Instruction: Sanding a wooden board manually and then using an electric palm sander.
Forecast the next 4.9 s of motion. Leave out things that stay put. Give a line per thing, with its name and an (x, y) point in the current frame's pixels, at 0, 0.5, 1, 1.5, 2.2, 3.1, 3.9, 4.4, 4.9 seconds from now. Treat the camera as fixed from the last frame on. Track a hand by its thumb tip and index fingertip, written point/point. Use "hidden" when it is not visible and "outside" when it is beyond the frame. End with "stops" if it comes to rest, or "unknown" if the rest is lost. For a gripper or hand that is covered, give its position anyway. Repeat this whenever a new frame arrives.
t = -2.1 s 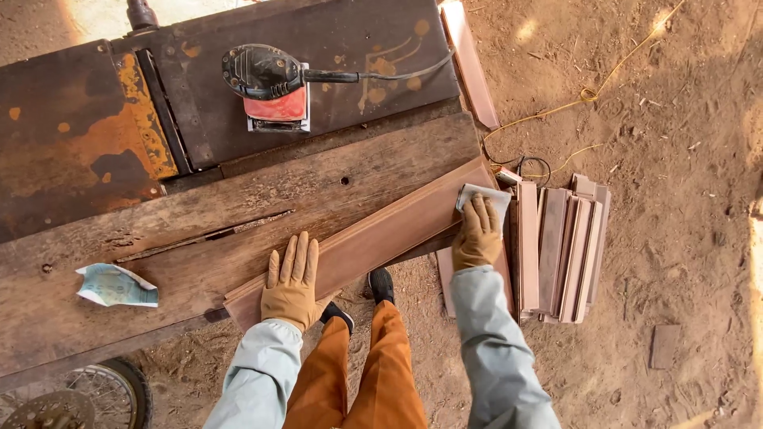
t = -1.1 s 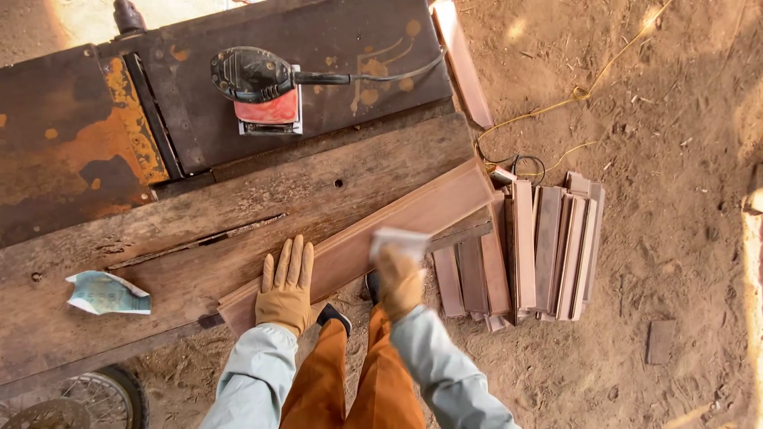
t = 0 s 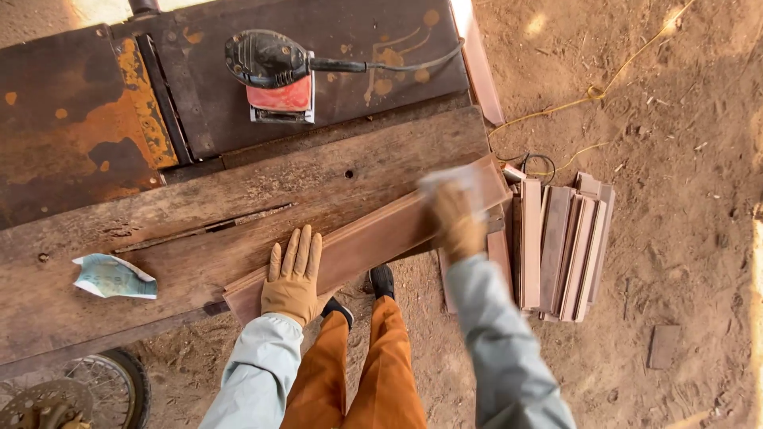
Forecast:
reddish-brown wooden board: (366, 240) (366, 238) (367, 247) (357, 246) (361, 251) (356, 253) stops
folded pale grey sandpaper: (451, 188) (509, 190) (438, 237) (350, 258) (396, 225) (321, 277) (472, 191) (444, 228) (422, 223)
left hand: (339, 290)/(315, 235) (341, 287)/(316, 234) (322, 283)/(319, 240) (321, 293)/(292, 241) (267, 328)/(245, 296) (265, 327)/(238, 295) stops
right hand: (439, 207)/(431, 194) (482, 216)/(474, 197) (437, 236)/(435, 213) (357, 268)/(336, 252) (403, 243)/(367, 223) (351, 273)/(337, 249) (433, 226)/(411, 196) (444, 256)/(417, 229) (422, 238)/(399, 220)

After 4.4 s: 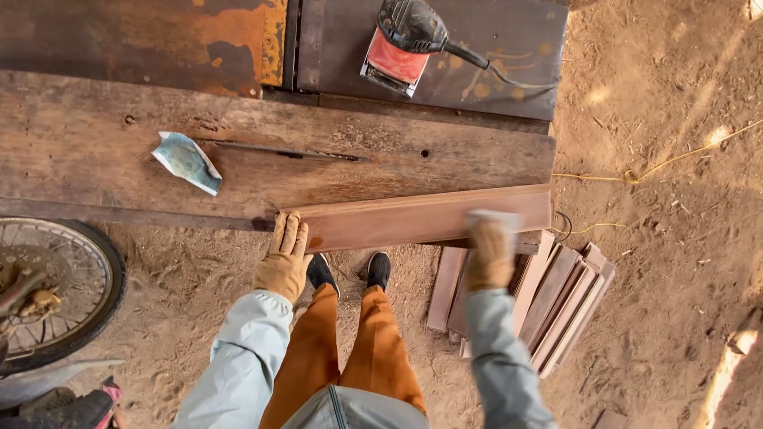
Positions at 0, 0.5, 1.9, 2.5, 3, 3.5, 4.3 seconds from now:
folded pale grey sandpaper: (494, 228) (471, 219) (456, 222) (532, 218) (547, 213) (548, 197) (360, 232)
right hand: (485, 252)/(469, 220) (466, 232)/(452, 210) (460, 239)/(447, 222) (489, 220)/(489, 206) (511, 228)/(516, 201) (517, 207)/(523, 185) (347, 251)/(342, 228)

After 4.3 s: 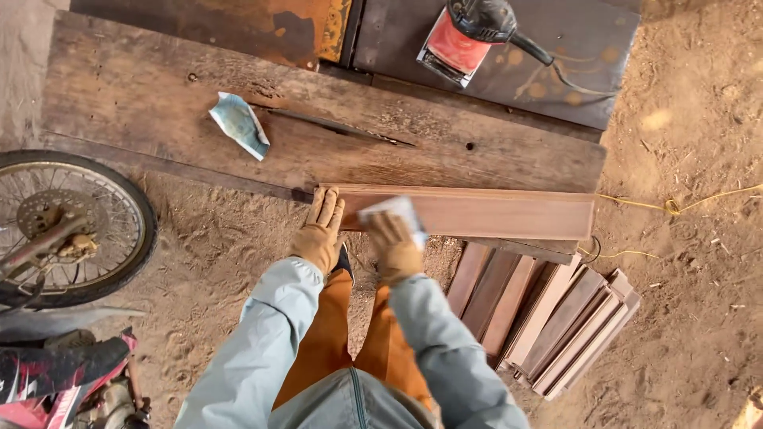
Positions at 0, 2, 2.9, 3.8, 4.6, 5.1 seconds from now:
reddish-brown wooden board: (455, 212) (421, 228) (446, 208) stops
folded pale grey sandpaper: (393, 219) (596, 348) (521, 202) (478, 211) (508, 225) (454, 195)
left hand: (344, 236)/(341, 198) (417, 233)/(421, 237) (364, 232)/(360, 196) (361, 227)/(362, 184) (359, 228)/(360, 184) (361, 232)/(352, 180)
right hand: (379, 237)/(377, 214) (593, 426)/(597, 416) (510, 227)/(495, 194) (480, 237)/(463, 208) (498, 239)/(495, 213) (455, 226)/(427, 193)

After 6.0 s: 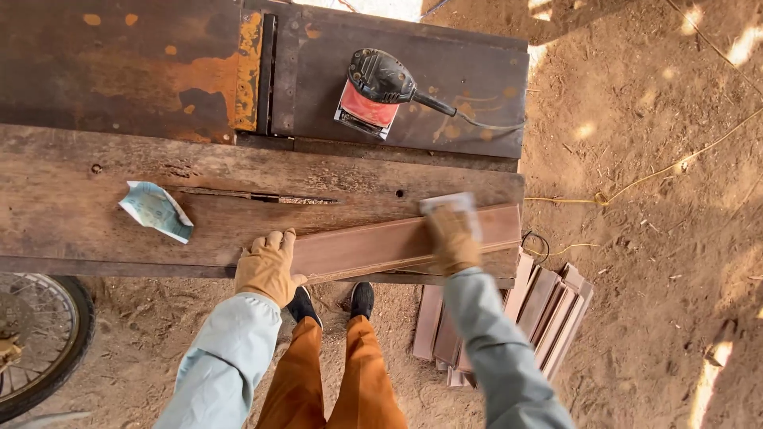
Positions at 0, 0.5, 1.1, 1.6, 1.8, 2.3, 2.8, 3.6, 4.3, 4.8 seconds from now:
folded pale grey sandpaper: (451, 213) (485, 215) (513, 220) (505, 218) (445, 231) (456, 244) (447, 248) (443, 244) (472, 237) (461, 241)
right hand: (449, 234)/(441, 213) (471, 230)/(453, 207) (488, 241)/(480, 218) (479, 241)/(468, 210) (438, 243)/(440, 223) (449, 253)/(451, 231) (451, 255)/(445, 232) (461, 244)/(461, 223) (464, 247)/(470, 222) (484, 226)/(487, 218)

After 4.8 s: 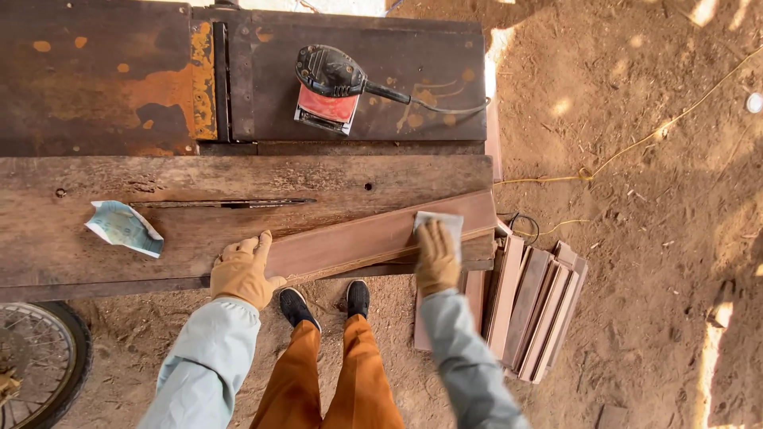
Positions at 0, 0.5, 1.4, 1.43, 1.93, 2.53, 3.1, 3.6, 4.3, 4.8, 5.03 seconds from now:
reddish-brown wooden board: (360, 242) (361, 243) (361, 242) (362, 241) (361, 243) (359, 242) (360, 239) (359, 239) (362, 240) (389, 233) (388, 238)
folded pale grey sandpaper: (439, 231) (430, 222) (377, 231) (394, 223) (389, 235) (466, 212) (485, 214) (470, 213) (424, 225) (377, 248) (381, 257)
left hand: (284, 283)/(263, 235) (288, 281)/(265, 233) (286, 282)/(263, 234) (287, 283)/(264, 234) (287, 284)/(264, 234) (285, 286)/(261, 237) (286, 284)/(261, 235) (285, 282)/(262, 233) (286, 280)/(264, 233) (288, 275)/(267, 232) (276, 270)/(269, 242)
right hand: (459, 214)/(463, 206) (430, 244)/(420, 220) (395, 246)/(379, 226) (404, 242)/(390, 220) (407, 260)/(393, 229) (453, 236)/(442, 207) (454, 233)/(448, 202) (454, 207)/(463, 200) (429, 244)/(412, 225) (368, 275)/(351, 260) (360, 270)/(361, 264)

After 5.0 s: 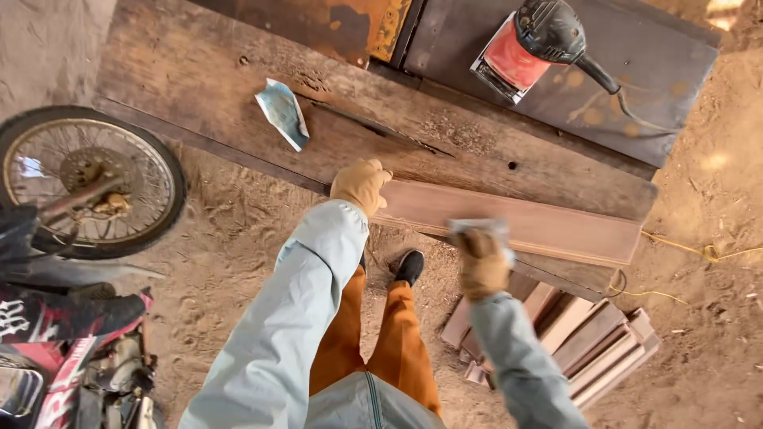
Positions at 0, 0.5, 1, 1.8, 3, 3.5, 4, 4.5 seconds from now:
reddish-brown wooden board: (491, 220) (495, 217) (481, 224) (451, 216) (430, 202) stops
folded pale grey sandpaper: (482, 236) (624, 256) (479, 214) (545, 229) (338, 216) (303, 108) (212, 61) (212, 61)
black and red electric palm sander: (528, 49) (528, 49) (528, 49) (528, 49) (528, 49) (528, 49) (498, 59) (756, 297)
left hand: (385, 203)/(389, 175) (383, 209)/(388, 175) (383, 222)/(357, 163) (325, 199)/(316, 200) (334, 207)/(343, 201) (276, 111)/(281, 113) (208, 77)/(163, 54) (306, 194)/(275, 140)
right hand: (456, 239)/(459, 233) (611, 264)/(606, 257) (507, 241)/(489, 206) (508, 231)/(508, 222) (336, 239)/(319, 206) (383, 33)/(390, 18) (484, 67)/(489, 4) (741, 302)/outside

